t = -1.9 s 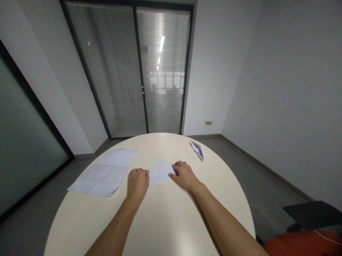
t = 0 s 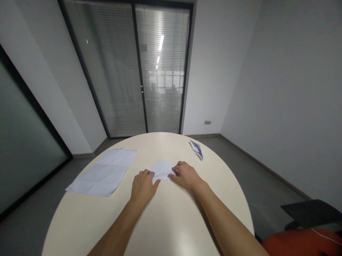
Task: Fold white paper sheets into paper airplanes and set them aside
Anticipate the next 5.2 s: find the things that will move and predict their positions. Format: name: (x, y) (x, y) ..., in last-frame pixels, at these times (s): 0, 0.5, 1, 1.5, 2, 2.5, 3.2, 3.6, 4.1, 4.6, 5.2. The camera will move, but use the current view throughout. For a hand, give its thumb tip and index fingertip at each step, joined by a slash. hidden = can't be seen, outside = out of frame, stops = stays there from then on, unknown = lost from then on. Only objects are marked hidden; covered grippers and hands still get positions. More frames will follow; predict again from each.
left hand: (158, 180)/(154, 176) (156, 179)/(152, 178) (149, 174)/(149, 171) (146, 175)/(148, 167) (150, 176)/(157, 174) (156, 177)/(160, 174) (158, 178)/(156, 171) (156, 179)/(160, 172) (164, 185)/(162, 176) (161, 181)/(162, 176) (160, 179)/(164, 179)
right hand: (170, 176)/(174, 176) (171, 177)/(173, 173) (177, 168)/(174, 163) (178, 167)/(176, 161) (178, 168)/(173, 166) (167, 178)/(164, 168) (168, 178)/(169, 183) (170, 175)/(165, 170) (170, 176)/(166, 172) (168, 178)/(164, 176) (168, 183)/(163, 172)

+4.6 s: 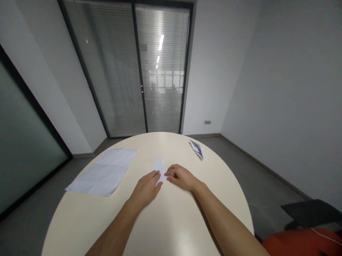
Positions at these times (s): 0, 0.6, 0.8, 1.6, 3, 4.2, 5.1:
folded white paper: (162, 174) (164, 171) (165, 171) (163, 170) stops
left hand: (161, 182)/(162, 176) (160, 179)/(164, 179) (159, 179)/(164, 179) (155, 173)/(157, 174) (147, 173)/(147, 172) (146, 176)/(148, 172) (148, 174)/(149, 175)
right hand: (168, 178)/(164, 176) (168, 184)/(163, 173) (170, 179)/(164, 172) (171, 172)/(171, 172) (176, 167)/(175, 163) (178, 169)/(175, 169) (176, 171)/(176, 170)

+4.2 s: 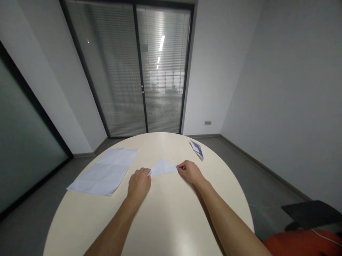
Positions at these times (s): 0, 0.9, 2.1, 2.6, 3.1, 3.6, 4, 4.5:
left hand: (147, 176)/(150, 172) (149, 173)/(150, 174) (149, 171)/(148, 174) (149, 170)/(149, 173) (148, 170)/(148, 171) (148, 170)/(148, 171) (154, 174)/(155, 174) (160, 177)/(159, 176)
right hand: (179, 168)/(176, 169) (177, 170)/(177, 170) (177, 170)/(177, 170) (179, 168)/(176, 169) (180, 165)/(176, 165) (181, 165)/(177, 162) (182, 159)/(177, 157) (174, 164)/(170, 162)

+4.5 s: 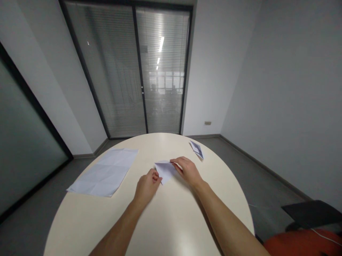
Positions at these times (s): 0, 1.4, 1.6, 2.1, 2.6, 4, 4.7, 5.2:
folded white paper: (166, 171) (166, 176) stops
right hand: (174, 165)/(170, 162) (167, 186)/(165, 167) (166, 185)/(164, 168) (165, 188)/(163, 169) (166, 186)/(164, 172) (173, 172)/(168, 168) (165, 191)/(163, 169) (168, 183)/(164, 169)

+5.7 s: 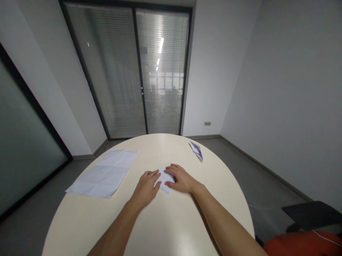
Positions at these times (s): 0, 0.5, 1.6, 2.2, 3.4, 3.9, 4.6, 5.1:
left hand: (160, 181)/(162, 174) (158, 182)/(163, 177) (164, 185)/(166, 185) (157, 176)/(158, 178) (154, 176)/(157, 173) (154, 179)/(160, 173) (157, 180)/(161, 176) (154, 182)/(162, 177)
right hand: (166, 185)/(163, 172) (166, 185)/(163, 171) (167, 184)/(165, 171) (167, 176)/(170, 180) (170, 175)/(167, 177) (169, 176)/(164, 174) (172, 173)/(168, 170) (173, 173)/(171, 165)

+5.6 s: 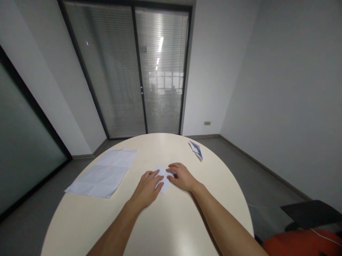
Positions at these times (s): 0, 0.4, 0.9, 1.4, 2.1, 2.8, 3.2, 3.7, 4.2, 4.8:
folded white paper: (164, 179) (164, 179) (164, 181) (162, 181) (156, 174) (156, 173) (157, 172) (161, 172) (162, 170) (162, 168)
left hand: (162, 182)/(164, 177) (163, 186)/(163, 183) (168, 193)/(169, 180) (162, 192)/(165, 181) (157, 184)/(162, 180) (158, 183)/(162, 181) (156, 181)/(159, 183) (158, 177)/(160, 177) (154, 171)/(156, 172) (151, 168)/(152, 165)
right hand: (168, 177)/(166, 171) (170, 172)/(165, 170) (170, 175)/(165, 171) (170, 177)/(165, 173) (171, 178)/(164, 176) (167, 177)/(163, 177) (166, 179)/(163, 178) (168, 174)/(165, 172) (169, 170)/(167, 170) (171, 165)/(169, 166)

